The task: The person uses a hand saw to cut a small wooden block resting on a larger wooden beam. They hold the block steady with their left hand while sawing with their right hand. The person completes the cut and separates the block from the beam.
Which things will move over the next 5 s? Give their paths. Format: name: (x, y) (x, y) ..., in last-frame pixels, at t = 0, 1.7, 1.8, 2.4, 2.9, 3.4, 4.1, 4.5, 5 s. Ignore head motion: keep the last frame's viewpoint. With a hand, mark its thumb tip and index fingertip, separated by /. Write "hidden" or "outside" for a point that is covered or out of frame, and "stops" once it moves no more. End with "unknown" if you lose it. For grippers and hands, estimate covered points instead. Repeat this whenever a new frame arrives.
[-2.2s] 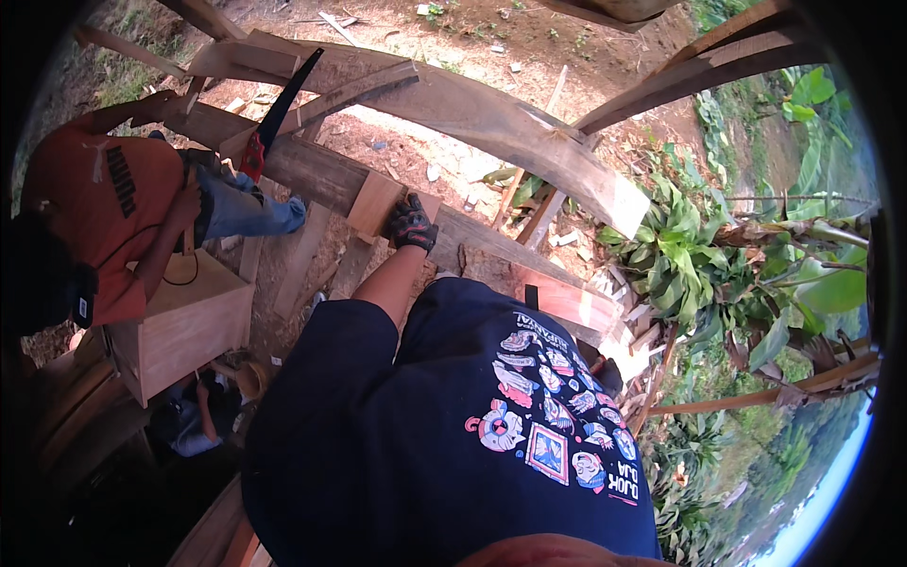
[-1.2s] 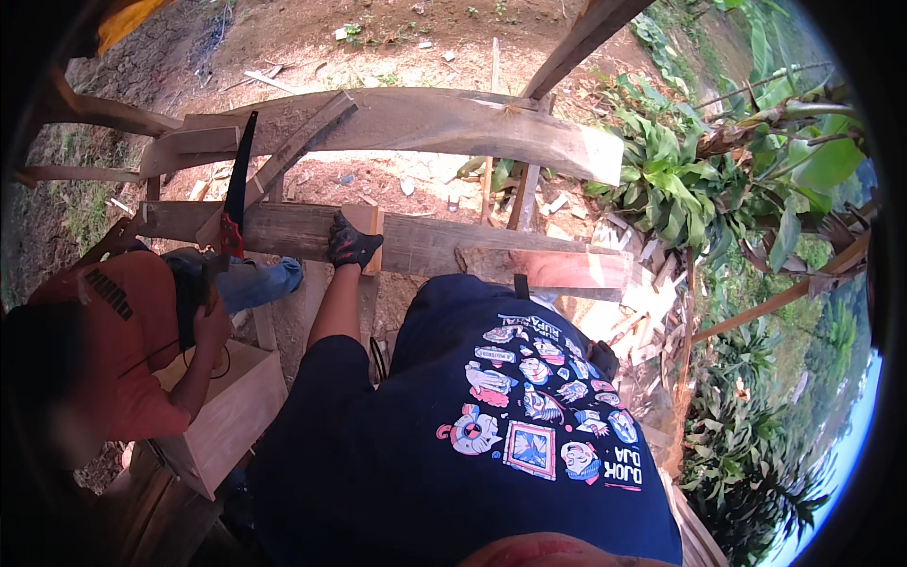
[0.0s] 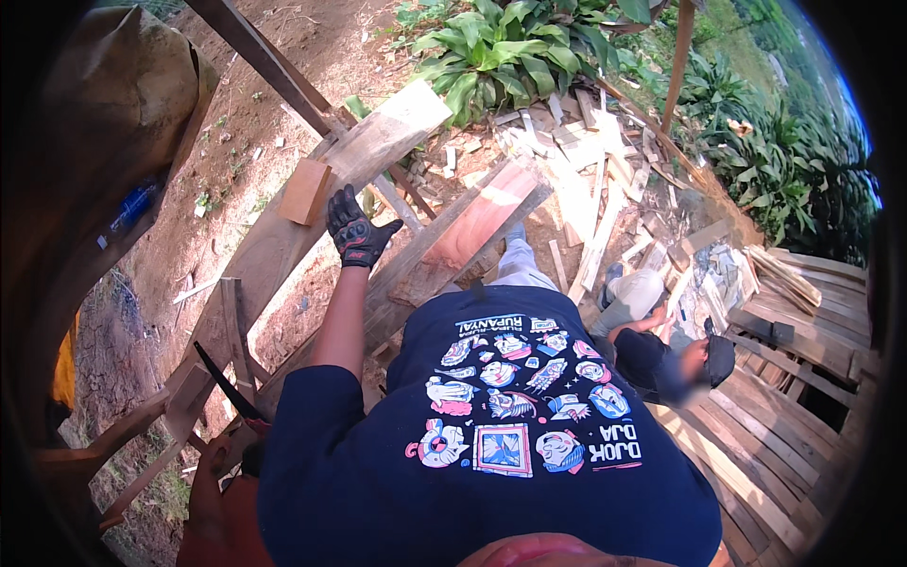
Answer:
long reddish wooden plank: (468, 230) (387, 276) (385, 278) (386, 278) (388, 277) (393, 278) (399, 278) (401, 275) (404, 273)
red-handled narrow hand saw: hidden (449, 240) (443, 244) (381, 284) (380, 295) (369, 297) (343, 290) (348, 278) (327, 288)
left hand: (399, 225)/(348, 186) (409, 302)/(373, 307) (407, 305)/(371, 309) (390, 309)/(365, 305) (409, 310)/(370, 302) (412, 309)/(371, 301) (409, 303)/(376, 299) (402, 300)/(376, 297) (401, 300)/(377, 297)
right hand: (586, 343)/(591, 339) (502, 249)/(483, 222) (498, 253)/(478, 227) (428, 295)/(407, 274) (433, 310)/(409, 286) (406, 309)/(388, 283) (373, 294)/(356, 281) (373, 276)/(360, 258) (339, 298)/(330, 283)

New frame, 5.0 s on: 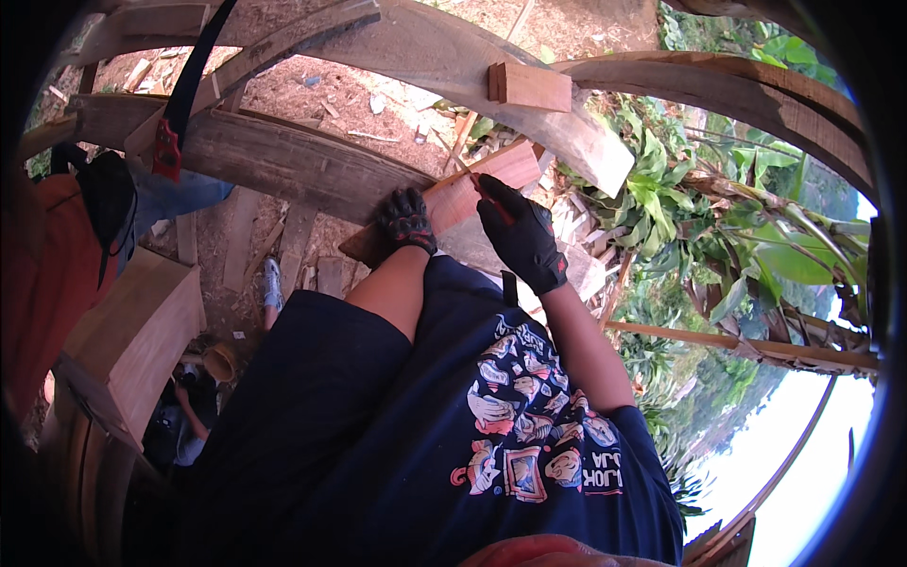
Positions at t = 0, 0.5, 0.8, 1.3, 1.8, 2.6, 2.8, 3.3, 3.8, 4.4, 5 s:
long reddish wooden plank: (446, 203) (442, 200) (442, 202) (442, 200) (439, 200) (432, 186) (428, 186) (434, 182) (441, 188) (453, 203) (458, 212)
red-handled narrow hand saw: (473, 180) (487, 186) (475, 165) (465, 163) (474, 183) (553, 286) (583, 308) (615, 301) (603, 302) (551, 252) (472, 184)
left hand: (418, 215)/(403, 187) (421, 218)/(407, 188) (422, 219)/(406, 188) (428, 214)/(407, 187) (426, 214)/(405, 186) (415, 228)/(388, 177) (414, 229)/(386, 176) (434, 222)/(390, 176) (439, 215)/(412, 179) (466, 213)/(442, 202) (473, 209)/(457, 200)
right hand: (479, 205)/(477, 178) (515, 205)/(514, 185) (482, 171)/(482, 160) (474, 166)/(474, 156) (487, 200)/(488, 180) (585, 339)/(585, 311) (600, 350)/(606, 324) (625, 340)/(631, 317) (623, 343)/(625, 317) (583, 298)/(584, 258) (518, 219)/(513, 202)

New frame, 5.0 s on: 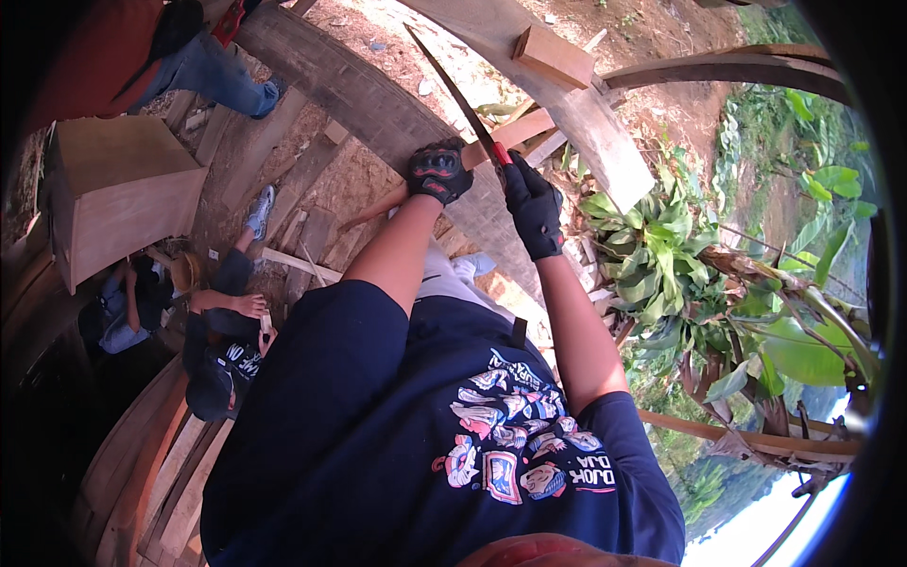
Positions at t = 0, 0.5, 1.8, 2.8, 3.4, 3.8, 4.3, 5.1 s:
red-handled narrow hand saw: (473, 120) (469, 126) (479, 123) (506, 175) (531, 191) (504, 168) (525, 188) (521, 153)
right hand: (508, 171)/(510, 161) (508, 185)/(509, 174) (514, 177)/(517, 167) (538, 220)/(540, 205) (562, 292)/(577, 238) (540, 231)/(546, 199) (562, 251)/(568, 212) (565, 208)/(568, 176)

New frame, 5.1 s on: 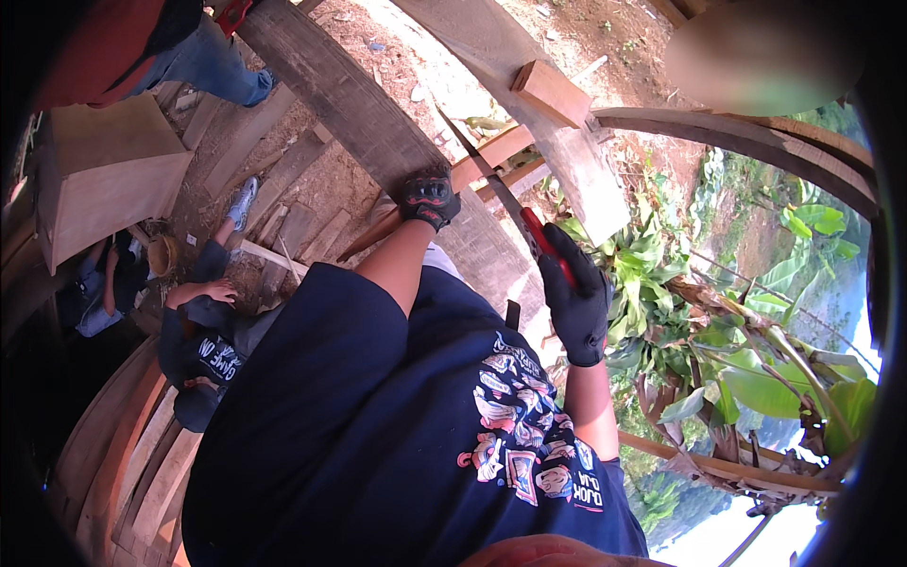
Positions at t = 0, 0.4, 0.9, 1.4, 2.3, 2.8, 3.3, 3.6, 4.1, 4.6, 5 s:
red-handled narrow hand saw: (510, 203) (458, 143) (455, 152) (521, 257) (466, 150) (458, 147) (461, 158) (507, 232) (488, 182) (451, 140) (491, 202)
left hand: (457, 194)/(442, 181) (454, 193)/(445, 183) (458, 191)/(448, 177) (456, 187)/(444, 185) (458, 188)/(447, 174) (460, 181)/(440, 159) (462, 185)/(437, 161) (458, 182)/(435, 155) (461, 184)/(436, 165) (466, 182)/(455, 169) (464, 190)/(448, 171)
right hand: (542, 259)/(550, 229) (477, 175)/(482, 152) (482, 185)/(483, 161) (554, 319)/(554, 293) (494, 202)/(500, 177) (483, 188)/(483, 163) (490, 195)/(481, 169) (538, 297)/(534, 272) (519, 247)/(519, 216) (473, 174)/(470, 148) (518, 262)/(514, 234)

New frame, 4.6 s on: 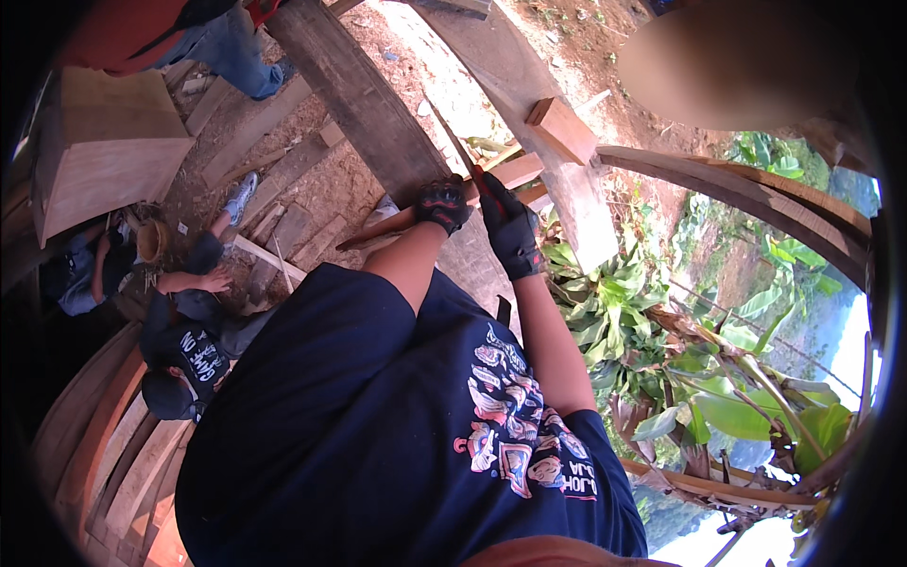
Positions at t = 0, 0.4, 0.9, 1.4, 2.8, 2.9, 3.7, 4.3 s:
red-handled narrow hand saw: (469, 166) (501, 228) (541, 263) (486, 169) (488, 192) (488, 195) (508, 226) (489, 205)
right hand: (486, 200)/(485, 175) (522, 285)/(520, 259) (556, 347)/(563, 320) (502, 203)/(504, 185) (499, 233)/(500, 205) (501, 237)/(502, 210) (531, 279)/(532, 248) (508, 255)/(505, 224)

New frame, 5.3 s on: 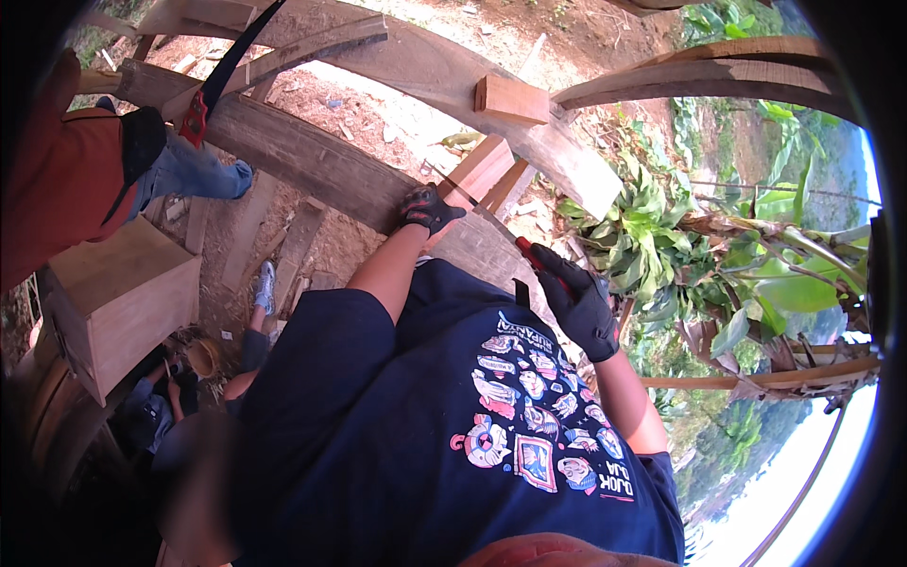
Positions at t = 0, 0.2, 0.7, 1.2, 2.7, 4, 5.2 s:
long reddish wooden plank: (441, 206) (446, 206) (447, 201) (448, 207) (465, 201) (449, 207) (450, 215)
red-handled narrow hand saw: (506, 232) (473, 200) (471, 193) (477, 194) (487, 205) (486, 214) (529, 272)
left hand: (463, 215)/(433, 194) (467, 214)/(439, 197) (468, 214)/(441, 196) (472, 214)/(448, 197) (468, 205)/(462, 197) (463, 217)/(452, 207) (453, 223)/(449, 214)
right hand: (546, 275)/(535, 244) (499, 233)/(487, 203) (504, 228)/(495, 205) (505, 217)/(495, 196) (527, 218)/(522, 200) (522, 228)/(513, 212) (566, 317)/(569, 291)

